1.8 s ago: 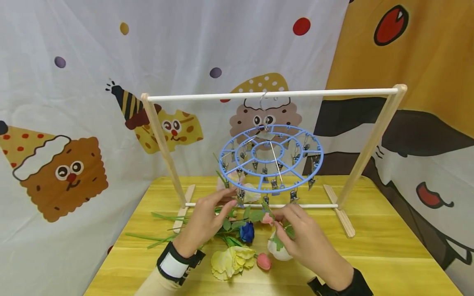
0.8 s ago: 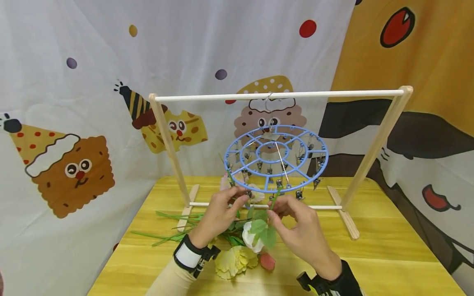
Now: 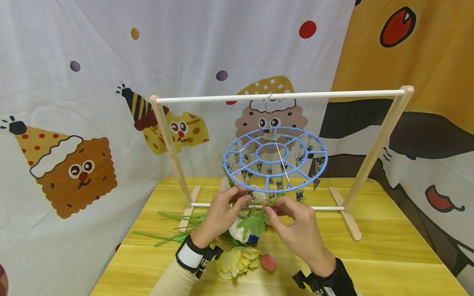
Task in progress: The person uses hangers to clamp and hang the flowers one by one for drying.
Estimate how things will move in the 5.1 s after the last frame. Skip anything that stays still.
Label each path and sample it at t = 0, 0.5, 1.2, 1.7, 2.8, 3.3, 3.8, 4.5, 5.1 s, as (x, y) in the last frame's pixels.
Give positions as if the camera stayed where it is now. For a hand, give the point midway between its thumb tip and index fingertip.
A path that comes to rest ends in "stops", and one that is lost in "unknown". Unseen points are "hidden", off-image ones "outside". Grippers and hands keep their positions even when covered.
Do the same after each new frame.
white rose with green leaves: (247, 225) (247, 223) (248, 221) (248, 220) (251, 218) (253, 216) (253, 217) (249, 215) (243, 212)

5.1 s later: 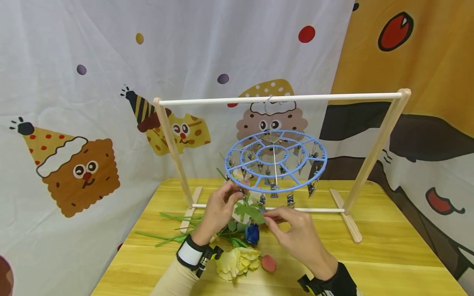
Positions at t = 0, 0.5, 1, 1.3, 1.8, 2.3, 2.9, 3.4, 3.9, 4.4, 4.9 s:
white rose with green leaves: (243, 212) (239, 207) (233, 207) (232, 208) (237, 205) stops
yellow flower: (238, 262) (238, 262) (238, 262) (238, 262) (238, 262) (231, 264) (233, 266) (238, 268) (251, 273) (271, 269) (298, 266)
left hand: (248, 193) (240, 189) (233, 185) (232, 185) (227, 191) (241, 220) (238, 235) (237, 241) (237, 238) (236, 232) (235, 229)
right hand: (267, 221) (267, 227) (261, 231) (255, 238) (241, 246) (237, 250) (242, 252) (245, 252) (252, 254) (271, 252) (292, 251)

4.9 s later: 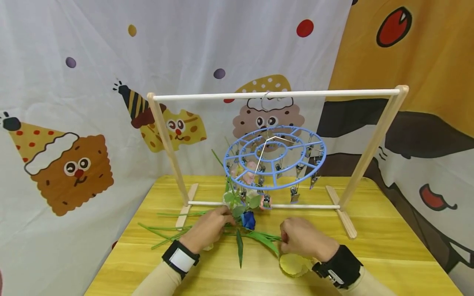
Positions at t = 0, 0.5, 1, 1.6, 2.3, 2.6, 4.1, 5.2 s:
yellow flower: (295, 263) (306, 258) (299, 248) (289, 254) (284, 267) (284, 269) (260, 233) (257, 226)
left hand: (231, 226) (244, 227) (243, 222) (236, 211) (246, 209) (247, 198) (253, 198) (254, 200)
right hand: (289, 248) (294, 242) (292, 236) (279, 229) (253, 229) (256, 230) (261, 205) (262, 202)

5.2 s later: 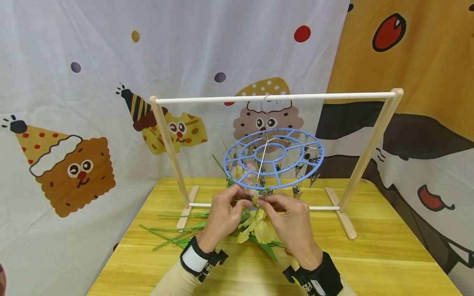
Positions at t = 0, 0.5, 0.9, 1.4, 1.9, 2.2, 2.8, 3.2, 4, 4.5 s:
yellow flower: (257, 226) (257, 229) (256, 231) (252, 228) (243, 213) (239, 205) (231, 201) (227, 204) (232, 201) (232, 201)
left hand: (254, 201) (253, 201) (254, 202) (256, 200) (240, 192) (231, 185) (222, 176) (223, 176) (237, 208) (246, 226)
right hand: (262, 203) (261, 203) (261, 203) (263, 206) (263, 216) (264, 222) (269, 229) (270, 232) (251, 242) (249, 244)

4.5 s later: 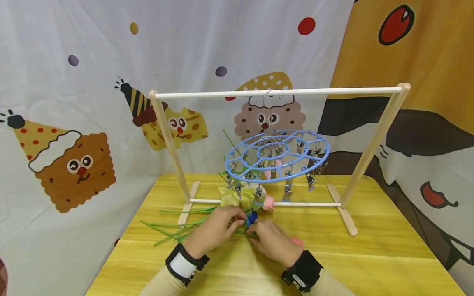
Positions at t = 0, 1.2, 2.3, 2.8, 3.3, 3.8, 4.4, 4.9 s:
pink tulip with green stem: (295, 243) (329, 242) (319, 237) (308, 236) (297, 236) (285, 236) (267, 239) (255, 233)
left hand: (247, 223) (248, 229) (249, 217) (239, 200) (249, 192) stops
right hand: (251, 241) (280, 233) (266, 219) (276, 215) (279, 215) (290, 214) (287, 203) (277, 198)

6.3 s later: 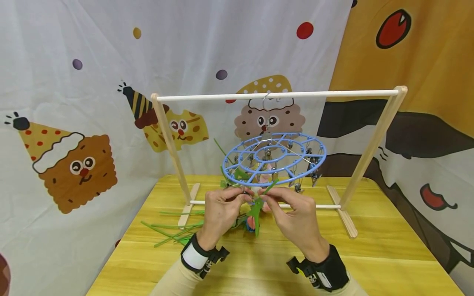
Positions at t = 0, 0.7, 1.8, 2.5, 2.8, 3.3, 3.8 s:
pink tulip with green stem: (252, 223) (251, 223) (256, 214) (249, 201) (246, 199) (238, 195) (237, 201)
left hand: (254, 195) (259, 194) (254, 192) (239, 183) (234, 180) (225, 173) (222, 171)
right hand: (264, 198) (264, 198) (264, 199) (268, 215) (268, 219) (267, 225) (264, 225)

